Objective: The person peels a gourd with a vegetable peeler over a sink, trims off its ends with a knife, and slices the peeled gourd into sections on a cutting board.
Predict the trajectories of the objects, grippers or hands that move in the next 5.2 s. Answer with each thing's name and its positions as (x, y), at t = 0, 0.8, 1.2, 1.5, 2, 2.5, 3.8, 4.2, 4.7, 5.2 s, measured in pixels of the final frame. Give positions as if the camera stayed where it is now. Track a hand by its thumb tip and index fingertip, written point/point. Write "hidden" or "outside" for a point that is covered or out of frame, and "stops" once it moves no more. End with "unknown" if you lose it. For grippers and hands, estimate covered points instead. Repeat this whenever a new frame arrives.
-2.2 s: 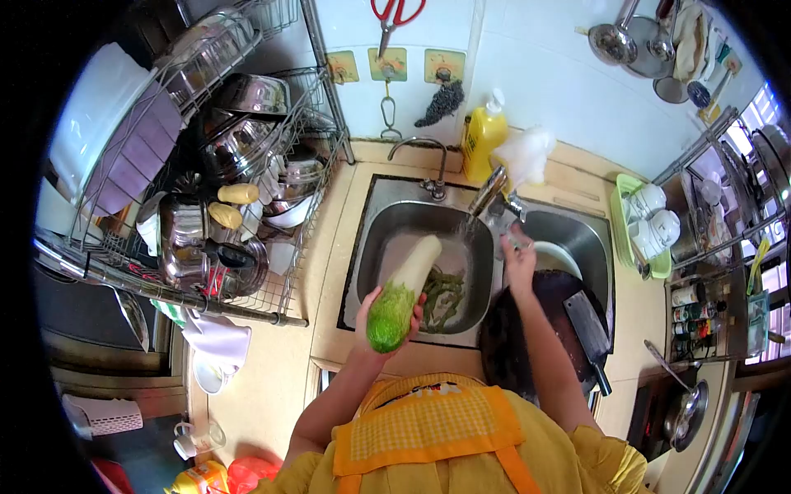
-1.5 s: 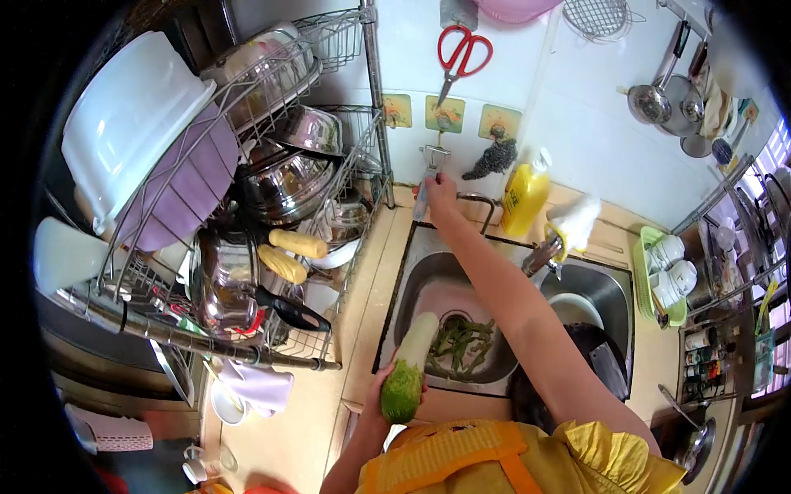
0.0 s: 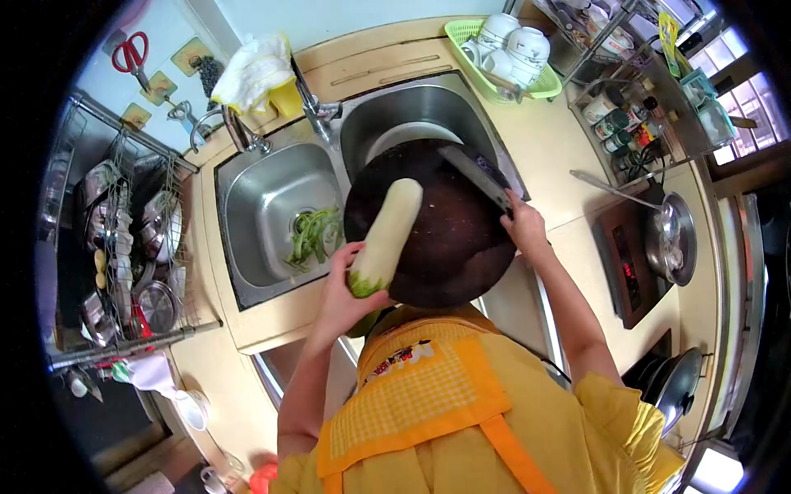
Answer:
pale peeled gourd: (386, 237) (454, 218) (467, 219) (471, 221) (480, 218) (480, 218) (473, 213) (432, 205) (320, 226) (305, 269)
cleaver with black handle: (478, 178) (487, 226) (485, 241) (478, 239) (458, 238) (452, 199) (548, 194) (531, 188) (347, 274) (289, 217)
green unpeeled gourd end: hidden hidden hidden hidden (437, 271) (334, 320) (249, 438) stops
left hand: (383, 294)/(362, 245) (450, 281)/(423, 248) (461, 284)/(437, 259) (462, 285)/(436, 263) (446, 290)/(420, 256) (368, 314)/(319, 311) (505, 219)/(469, 197) (467, 225)/(446, 193) (316, 259)/(292, 239) (296, 284)/(264, 266)
right hand: (505, 217)/(510, 191) (525, 264)/(529, 255) (526, 273)/(533, 266) (521, 269)/(529, 261) (499, 267)/(505, 258) (492, 230)/(494, 223) (557, 229)/(562, 236) (555, 228)/(558, 218) (416, 231)/(400, 224) (344, 203)/(338, 197)

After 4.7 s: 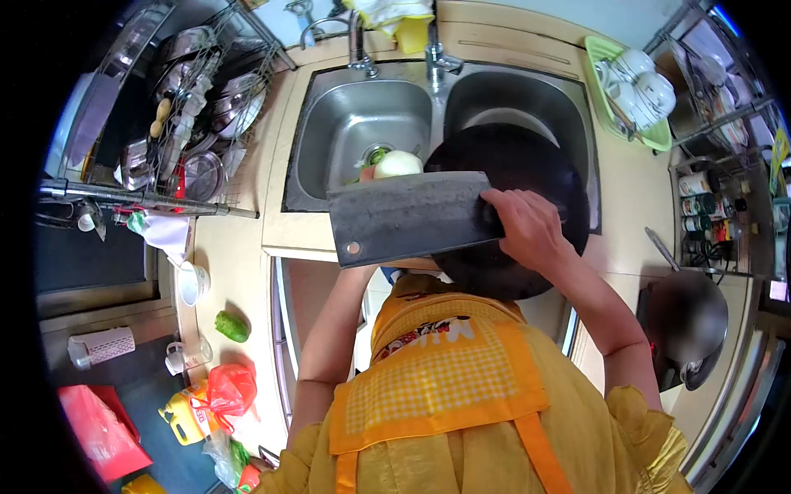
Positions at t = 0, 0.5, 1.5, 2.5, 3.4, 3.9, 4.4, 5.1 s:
pale peeled gourd: (397, 165) (364, 199) (325, 131) (311, 134) (431, 223) (468, 226) (484, 224) (496, 223)
cleaver with black handle: (414, 217) (377, 142) (377, 165) (406, 162) (493, 213) (526, 181) (524, 212) (522, 204)
left hand: (387, 191)/(370, 162) (354, 206)/(330, 176) (314, 111)/(317, 108) (303, 107)/(307, 109) (414, 202)/(421, 204) (476, 214)/(469, 210) (486, 210)/(453, 200) (482, 212)/(455, 199)
right hand: (497, 208)/(487, 194) (435, 152)/(432, 144) (433, 159)/(425, 152) (465, 162)/(461, 153) (534, 245)/(538, 235) (559, 216)/(563, 209) (556, 248)/(563, 242) (563, 250)/(571, 241)

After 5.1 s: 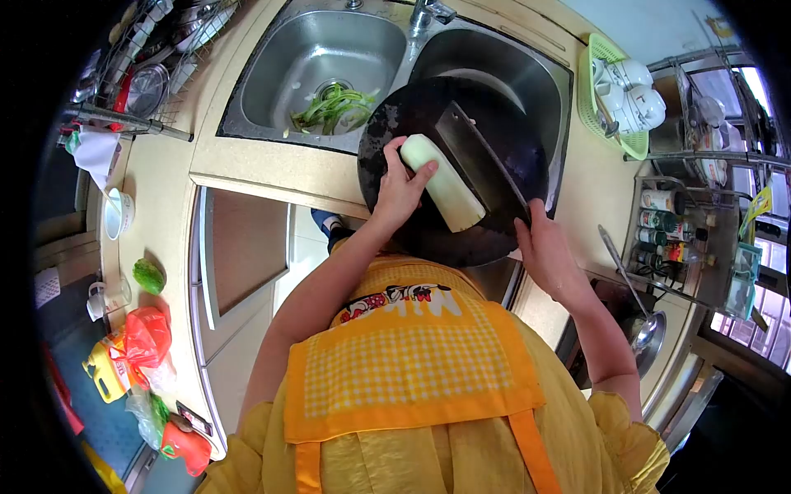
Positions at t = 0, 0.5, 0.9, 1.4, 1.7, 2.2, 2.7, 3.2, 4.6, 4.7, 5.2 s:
pale peeled gourd: (442, 184) (437, 187) (417, 137) (300, 170) (254, 159) (219, 143) (211, 142) (234, 136) (221, 149) stops
cleaver with black handle: (483, 163) (529, 171) (535, 160) (325, 122) (276, 111) (248, 94) (234, 96) (247, 82) (223, 96) (229, 93) (233, 95)
left hand: (434, 164)/(407, 145) (424, 198)/(461, 184) (417, 168)/(402, 134) (311, 118)/(329, 121) (262, 115)/(284, 115) (234, 102)/(253, 107) (222, 88)/(246, 91) (233, 98)/(252, 94) (229, 106)/(238, 90) (240, 119)/(242, 95) (234, 109)/(243, 96)
right hand: (519, 223)/(530, 215) (541, 233)/(548, 228) (533, 216)/(545, 206) (412, 154)/(396, 120) (354, 121)/(341, 94) (319, 95)/(309, 72) (297, 103)/(289, 77) (310, 90)/(302, 66) (280, 89)/(279, 81) (291, 91)/(282, 72) (299, 100)/(285, 71)

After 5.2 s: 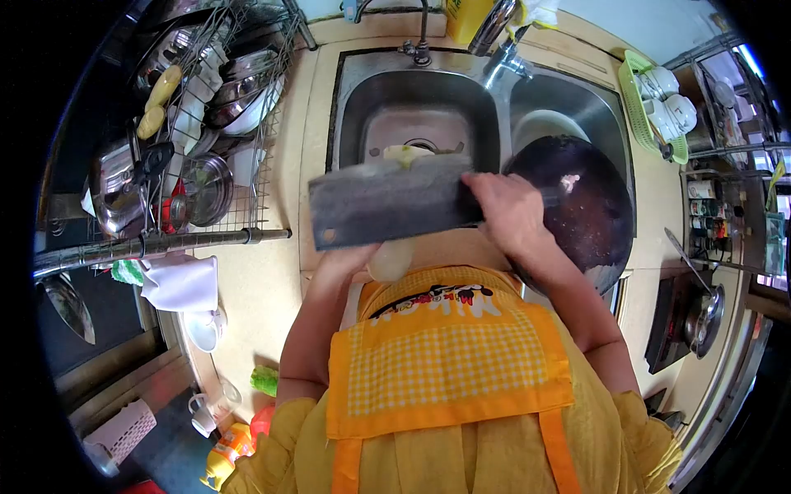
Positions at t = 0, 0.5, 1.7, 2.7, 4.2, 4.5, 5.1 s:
pale peeled gourd: (391, 256) (396, 223) (389, 263) (386, 237) (366, 145) (397, 145) (579, 237)
cleaver with black handle: (395, 201) (419, 148) (384, 209) (403, 171) (454, 181) (494, 149) (632, 210)
left hand: (396, 215)/(390, 195) (421, 225)/(403, 179) (384, 220)/(369, 194) (407, 219)/(384, 181) (371, 133)/(381, 102) (413, 190)/(389, 112) (581, 243)/(606, 236)
right hand: (483, 205)/(468, 178) (497, 185)/(488, 157) (466, 202)/(457, 187) (479, 184)/(472, 169) (518, 193)/(514, 180) (531, 196)/(537, 191) (637, 248)/(636, 249)

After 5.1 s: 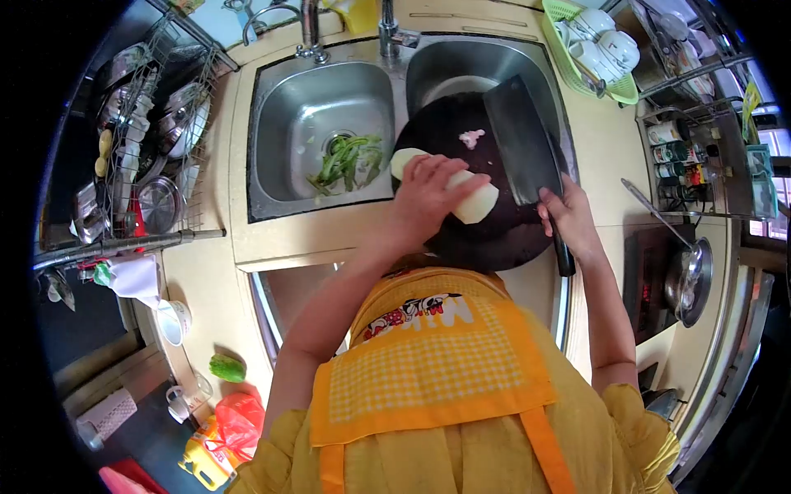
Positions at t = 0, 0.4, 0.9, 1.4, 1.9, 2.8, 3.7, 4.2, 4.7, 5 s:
pale peeled gourd: (446, 186) (492, 200) (492, 206) (485, 209) (483, 209) (482, 213) (490, 209) (477, 227) stops
cleaver with black handle: (525, 146) (529, 168) (513, 175) (505, 190) (492, 188) (467, 180) (505, 212) (522, 230) (504, 213) (493, 215)
left hand: (454, 194)/(481, 179) (502, 217)/(525, 202) (492, 220)/(495, 204) (486, 228)/(486, 210) (484, 227)/(484, 211) (487, 230)/(485, 214) (489, 233)/(489, 214) (470, 246)/(463, 232) (468, 225)/(453, 222) (468, 225)/(452, 224)
right hand: (542, 190)/(543, 192) (554, 204)/(558, 206) (555, 208)/(558, 200) (550, 224)/(557, 214) (535, 219)/(545, 212) (508, 206)/(515, 198) (539, 246)/(546, 237) (559, 262)/(564, 250) (548, 251)/(556, 245) (535, 250)/(544, 245)

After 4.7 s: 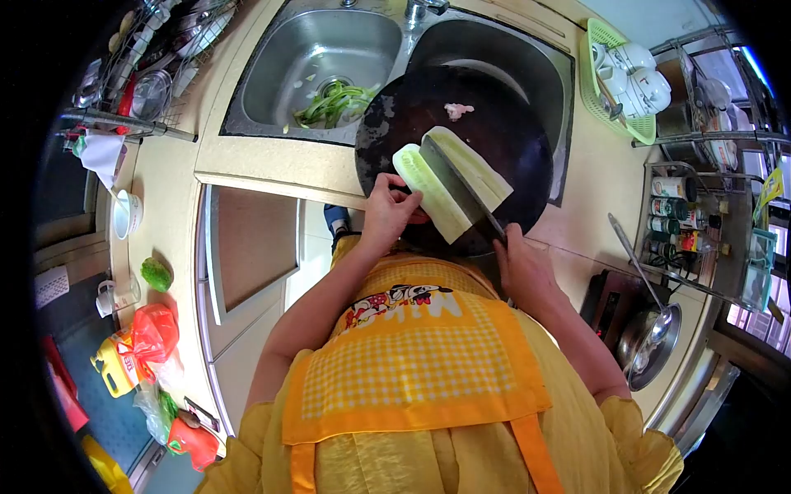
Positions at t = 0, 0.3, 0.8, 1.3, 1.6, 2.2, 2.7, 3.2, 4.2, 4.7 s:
pale peeled gourd: (431, 193) (429, 194) (429, 194) (426, 196) (419, 196) (430, 205) (436, 215) (443, 223) stops
cleaver with black handle: (460, 188) (447, 185) (442, 184) (427, 165) (410, 171) (445, 206) (479, 176) (472, 160) (465, 146) (478, 174)
left hand: (419, 192)/(405, 185) (419, 192)/(404, 187) (421, 192)/(407, 187) (418, 194)/(409, 190) (416, 200)/(399, 195) (416, 203)/(405, 197) (418, 186)/(418, 184) (453, 189)/(452, 169) stops
right hand: (496, 245)/(508, 241) (482, 239)/(494, 237) (475, 235)/(489, 230) (454, 209)/(468, 205) (452, 225)/(458, 215) (490, 260)/(496, 250) (525, 237)/(537, 234) (512, 202)/(523, 199) (499, 178)/(513, 175) (518, 221)/(528, 217)

